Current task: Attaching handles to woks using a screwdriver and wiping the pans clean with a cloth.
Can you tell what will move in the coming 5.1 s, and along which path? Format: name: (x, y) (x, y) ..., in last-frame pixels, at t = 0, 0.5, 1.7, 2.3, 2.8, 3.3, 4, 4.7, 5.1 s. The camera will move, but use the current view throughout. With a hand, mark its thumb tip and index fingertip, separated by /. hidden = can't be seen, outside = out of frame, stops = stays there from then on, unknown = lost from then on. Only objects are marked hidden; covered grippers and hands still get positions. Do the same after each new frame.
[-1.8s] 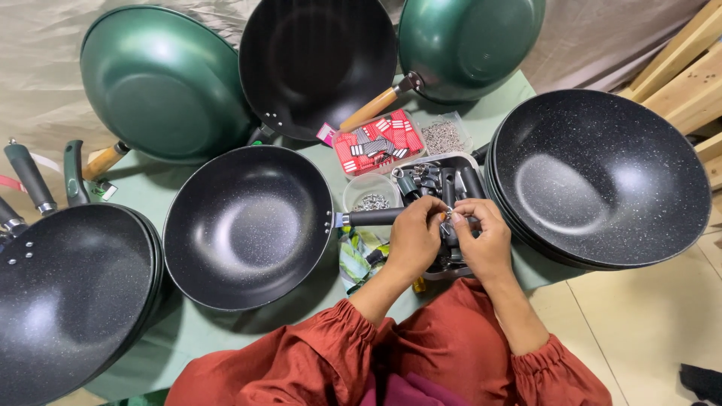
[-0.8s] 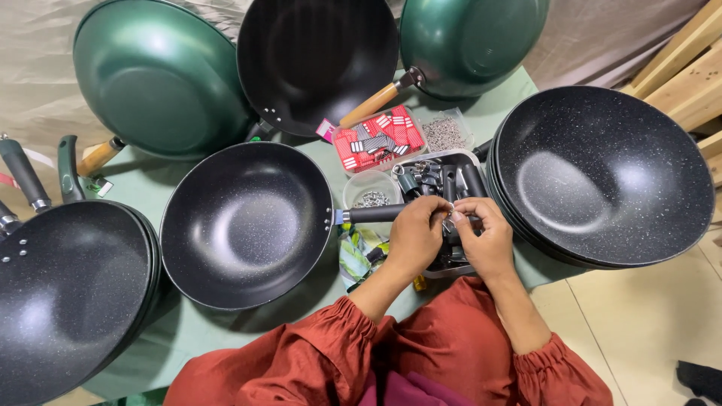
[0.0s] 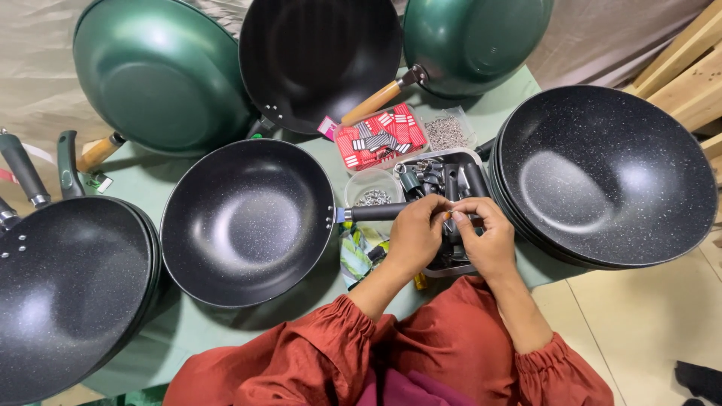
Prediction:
left hand: (446, 215)/(450, 210) (444, 215)/(450, 211) (441, 216)/(449, 211) (440, 214)/(447, 205) (442, 212)/(447, 202) (442, 211)/(450, 206) (448, 210)/(447, 184) stops

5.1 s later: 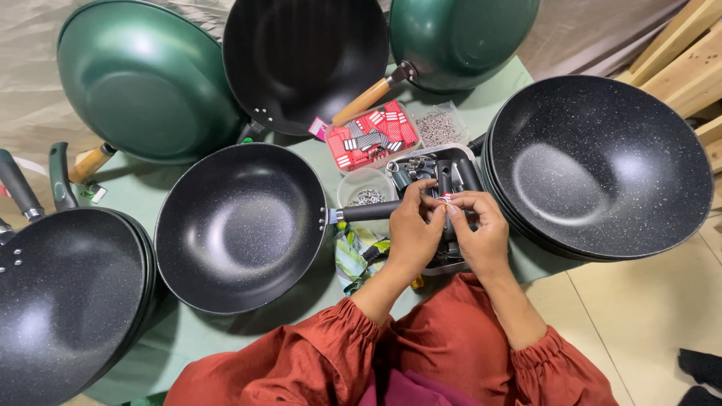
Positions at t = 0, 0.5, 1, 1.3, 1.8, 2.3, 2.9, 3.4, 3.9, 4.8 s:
left hand: (442, 211)/(435, 183) (444, 210)/(436, 184) (442, 209)/(436, 184) (442, 210)/(438, 188) (437, 209)/(446, 209) (440, 208)/(446, 210) (445, 211)/(445, 214) (446, 212)/(444, 214) (436, 208)/(437, 200) (388, 225)/(392, 211)
right hand: (450, 207)/(451, 207) (453, 208)/(453, 208) (451, 210)/(450, 210) (449, 210)/(449, 211) (454, 208)/(452, 212) (457, 208)/(454, 209) (456, 206)/(454, 211) (453, 206)/(451, 206) (448, 227)/(454, 200) (505, 221)/(501, 214)

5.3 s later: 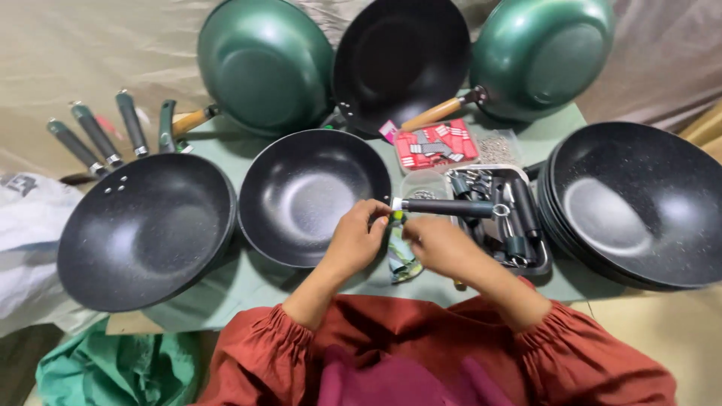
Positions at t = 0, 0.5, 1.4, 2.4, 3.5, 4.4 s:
black speckled wok with grey-green handle: (315, 198) (306, 199) (308, 200) (321, 209) (324, 215) (323, 215)
green and white patterned cloth: (402, 255) (394, 249) (311, 210) (292, 204) (288, 207) (309, 186)
left hand: (385, 220)/(390, 214) (365, 256)/(365, 244) (330, 230)/(308, 195) (305, 225)/(295, 197) (303, 224)/(291, 201) (326, 202)/(315, 178)
right hand: (414, 243)/(409, 239) (407, 256)/(391, 240) (399, 220)/(390, 194) (421, 225)/(405, 204) stops

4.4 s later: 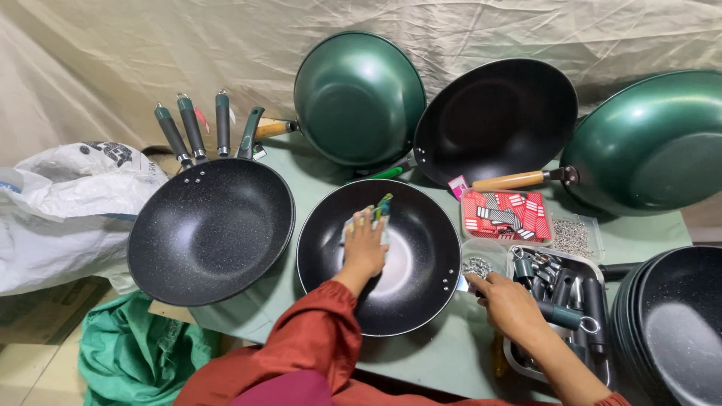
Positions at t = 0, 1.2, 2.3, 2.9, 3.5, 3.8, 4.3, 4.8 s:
green and white patterned cloth: (372, 222) (391, 186) (331, 300) (415, 262) (346, 292) (386, 305) (384, 238) (364, 311)
left hand: (385, 242)/(380, 215) (390, 207)/(410, 182) (342, 315)/(328, 302) (425, 278)/(424, 254) (360, 310)/(352, 282) (397, 326)/(395, 304) (402, 252)/(393, 226) (384, 327)/(369, 304)

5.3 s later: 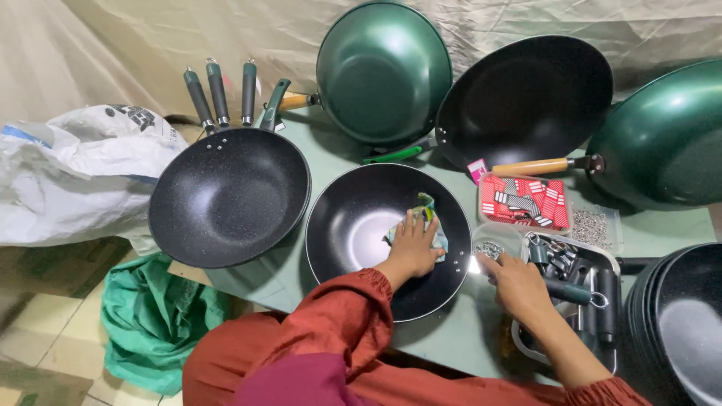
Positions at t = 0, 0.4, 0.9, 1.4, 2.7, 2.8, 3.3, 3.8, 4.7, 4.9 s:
green and white patterned cloth: (423, 229) (371, 220) (409, 279) (393, 208) (415, 204) (393, 201) (378, 277) (450, 243) (356, 182) (334, 190)
left hand: (443, 248)/(434, 219) (397, 240)/(382, 212) (420, 299)/(415, 281) (412, 222)/(403, 196) (432, 225)/(425, 193) (414, 219)/(403, 191) (396, 298)/(390, 272) (467, 253)/(460, 228) (362, 182)/(354, 161) (343, 192)/(336, 169)

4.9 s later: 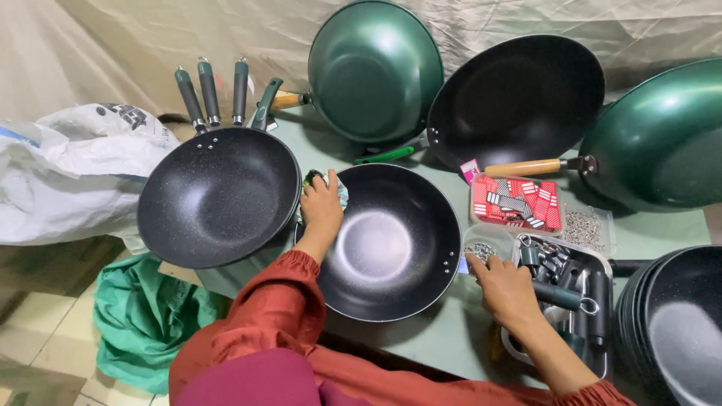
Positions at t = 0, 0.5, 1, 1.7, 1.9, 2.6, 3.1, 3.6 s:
green and white patterned cloth: (327, 191) (310, 228) (350, 287) (446, 248) (454, 236) (406, 273) (413, 248) (360, 235)
left hand: (336, 193)/(330, 169) (321, 246)/(308, 211) (363, 297)/(350, 286) (462, 264)/(450, 235) (465, 252)/(450, 216) (412, 285)/(408, 256) (423, 257)/(422, 230) (373, 243)/(363, 215)
right hand: (480, 278)/(470, 254) (481, 281)/(471, 256) (481, 282)/(472, 260) (491, 276)/(470, 255) (493, 272)/(475, 253) (485, 275)/(471, 252) (485, 275)/(472, 253) (496, 281)/(473, 254)

